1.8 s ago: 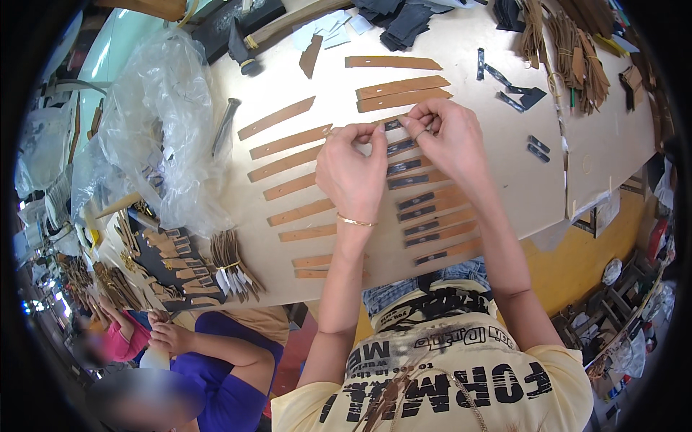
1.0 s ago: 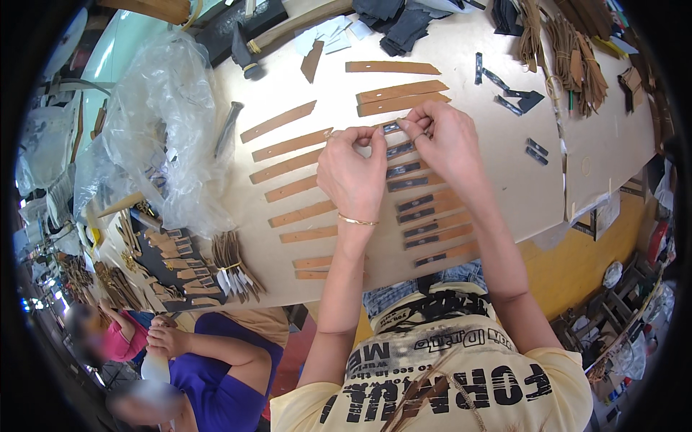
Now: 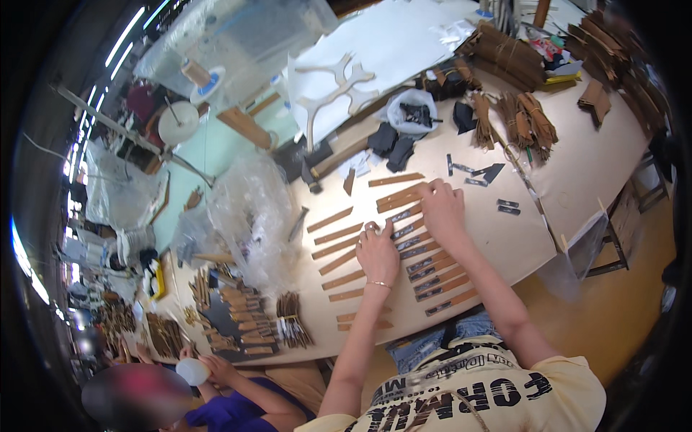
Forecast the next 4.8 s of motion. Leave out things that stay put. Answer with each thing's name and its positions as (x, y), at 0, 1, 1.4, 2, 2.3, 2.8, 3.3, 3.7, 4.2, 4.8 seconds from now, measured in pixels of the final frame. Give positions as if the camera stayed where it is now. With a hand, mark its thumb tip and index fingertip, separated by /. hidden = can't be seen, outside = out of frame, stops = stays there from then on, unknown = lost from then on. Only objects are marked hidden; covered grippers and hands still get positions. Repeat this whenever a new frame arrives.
black reinforcement tape piece: (480, 172) (479, 169) (475, 172) (399, 216) (373, 222) (397, 220) (387, 216) stops
brown leather strip: (401, 202) (401, 202) (401, 202) (401, 202) (396, 205) (392, 215) (392, 212) hidden hidden hidden
left hand: (385, 240)/(389, 222) (400, 240)/(402, 228) (398, 218)/(401, 207) (393, 210)/(397, 213) (366, 224)/(365, 220) (395, 222)/(394, 217) (379, 211)/(373, 212) (385, 215)/(382, 220) (388, 215)/(387, 223) (389, 218)/(382, 224)
right hand: (427, 204)/(421, 193) (480, 174)/(485, 165) (483, 175)/(489, 171) (422, 216)/(416, 213) (406, 222)/(399, 204) (414, 219)/(410, 210) (401, 215)/(400, 203) (403, 212)/(405, 200) (399, 210)/(402, 196) (407, 209)/(409, 193)

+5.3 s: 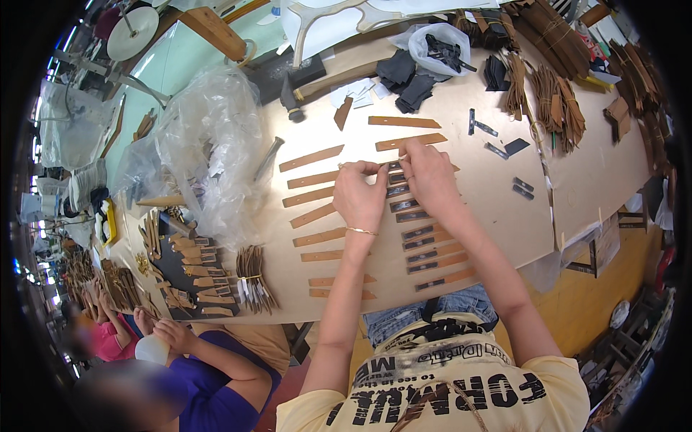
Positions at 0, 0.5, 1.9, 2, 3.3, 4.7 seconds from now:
black reinforcement tape piece: (496, 150) (496, 150) (473, 218) (479, 234) (489, 243) (581, 221)
left hand: (385, 166)/(375, 169) (379, 180)/(384, 172) (454, 221)/(455, 210) (469, 233)/(470, 227) (478, 248)/(487, 236) (574, 235)/(575, 233)
right hand: (408, 162)/(404, 152) (411, 177)/(397, 165) (486, 217)/(481, 215) (485, 239)/(482, 232) (496, 254)/(492, 249) (594, 290)/(593, 290)

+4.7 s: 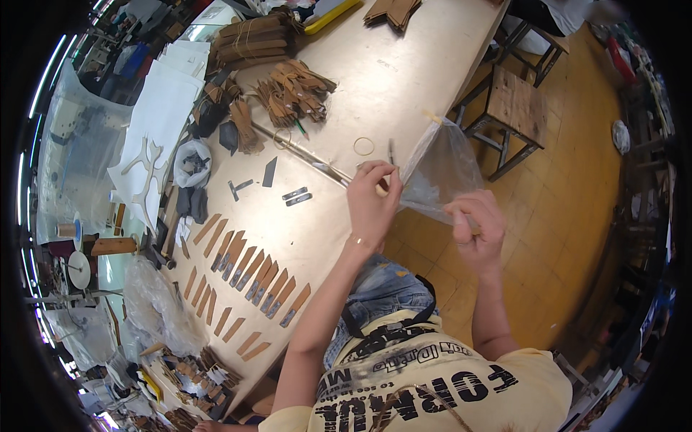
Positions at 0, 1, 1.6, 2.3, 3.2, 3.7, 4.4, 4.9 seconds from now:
black reinforcement tape piece: (391, 153) (407, 158) (273, 249) (202, 266) (204, 249) stops
left hand: (395, 174)/(397, 170) (408, 161)/(404, 157) (285, 239)/(297, 232) (223, 265)/(224, 263) (218, 252)/(221, 255) stops
right hand: (452, 209)/(454, 208) (426, 155)/(422, 156) (434, 171)/(440, 151) (224, 257)/(228, 253) (224, 235)/(230, 232) stops

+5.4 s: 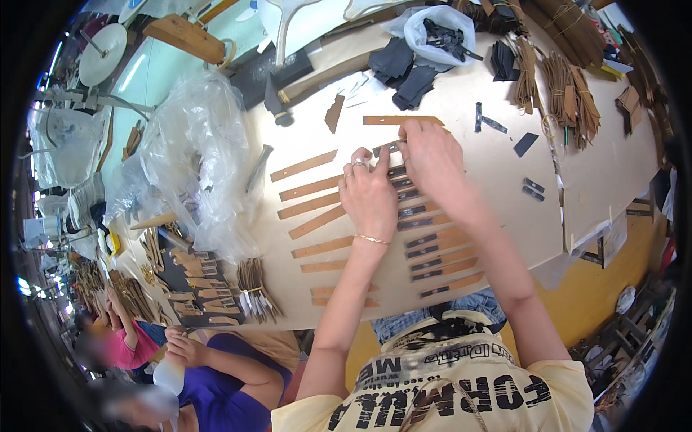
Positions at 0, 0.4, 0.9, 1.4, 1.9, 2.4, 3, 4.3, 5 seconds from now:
black reinforcement tape piece: (494, 124) (494, 124) (493, 128) (491, 131) (460, 219) (431, 151) (383, 154) (383, 134) (381, 133)
brown leather strip: (398, 146) (411, 140) stops
brown leather strip: (402, 120) (402, 120) (402, 120) (402, 120) (402, 120) (405, 118) (405, 129) (392, 130) (392, 129)
left hand: (376, 173)/(384, 151) (374, 169)/(380, 150) (363, 175)/(363, 151) (425, 208)/(428, 188) (449, 215)/(448, 200) (377, 135)/(375, 109) (376, 153)/(375, 150) (373, 139)/(365, 142) (363, 149)/(369, 129)
right hand: (410, 145)/(409, 137) (427, 167)/(411, 138) (470, 134)/(470, 112) (495, 133)/(505, 103) (465, 200)/(439, 196) (438, 152)/(436, 145) (393, 147)/(389, 147) (397, 131)/(402, 110) (396, 127)/(400, 110)

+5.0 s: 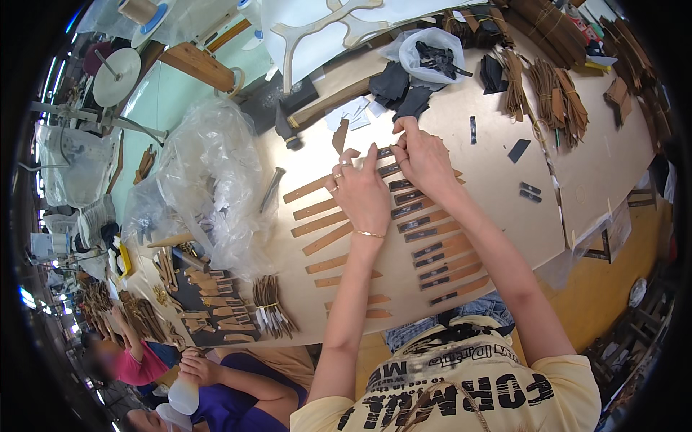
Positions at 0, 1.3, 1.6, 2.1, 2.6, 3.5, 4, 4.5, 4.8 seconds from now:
black reinforcement tape piece: (472, 130) (472, 130) (478, 130) (478, 128) (381, 332) (370, 338) (358, 319) stops
left hand: (368, 169)/(373, 149) (347, 189)/(347, 169) (360, 271)/(362, 257) (403, 283)/(408, 271) (376, 325)/(385, 317) (368, 333)/(367, 323) (353, 316)/(347, 311) stops
right hand: (397, 146)/(400, 130) (470, 139)/(474, 130) (482, 132)/(481, 129) (471, 128)/(484, 128) (401, 330)/(391, 325) (381, 338)/(377, 314) (370, 315)/(372, 303) stops

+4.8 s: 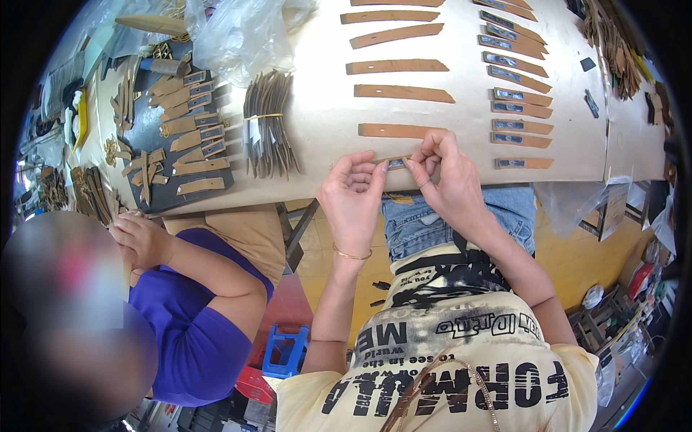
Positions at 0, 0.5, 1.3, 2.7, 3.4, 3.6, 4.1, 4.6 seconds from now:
black reinforcement tape piece: (396, 164) (387, 165) (373, 161) (393, 165) stops
black reinforcement tape piece: (592, 100) (592, 100) (592, 100) (578, 95) (582, 103) (552, 102) (407, 148) (383, 136)
left hand: (383, 164)/(372, 156) (361, 177)/(362, 156) (341, 184)/(354, 156) (567, 151)/(574, 141) (590, 140)/(589, 114) (532, 122)/(531, 108) (390, 150)/(390, 146) (366, 139)/(365, 139)
right hand: (412, 162)/(425, 148) (409, 163)/(421, 146) (489, 154)/(493, 136) (573, 91)/(580, 95) (591, 114)/(590, 104) (538, 133)/(546, 105) (436, 155)/(428, 129) (403, 140)/(401, 123)

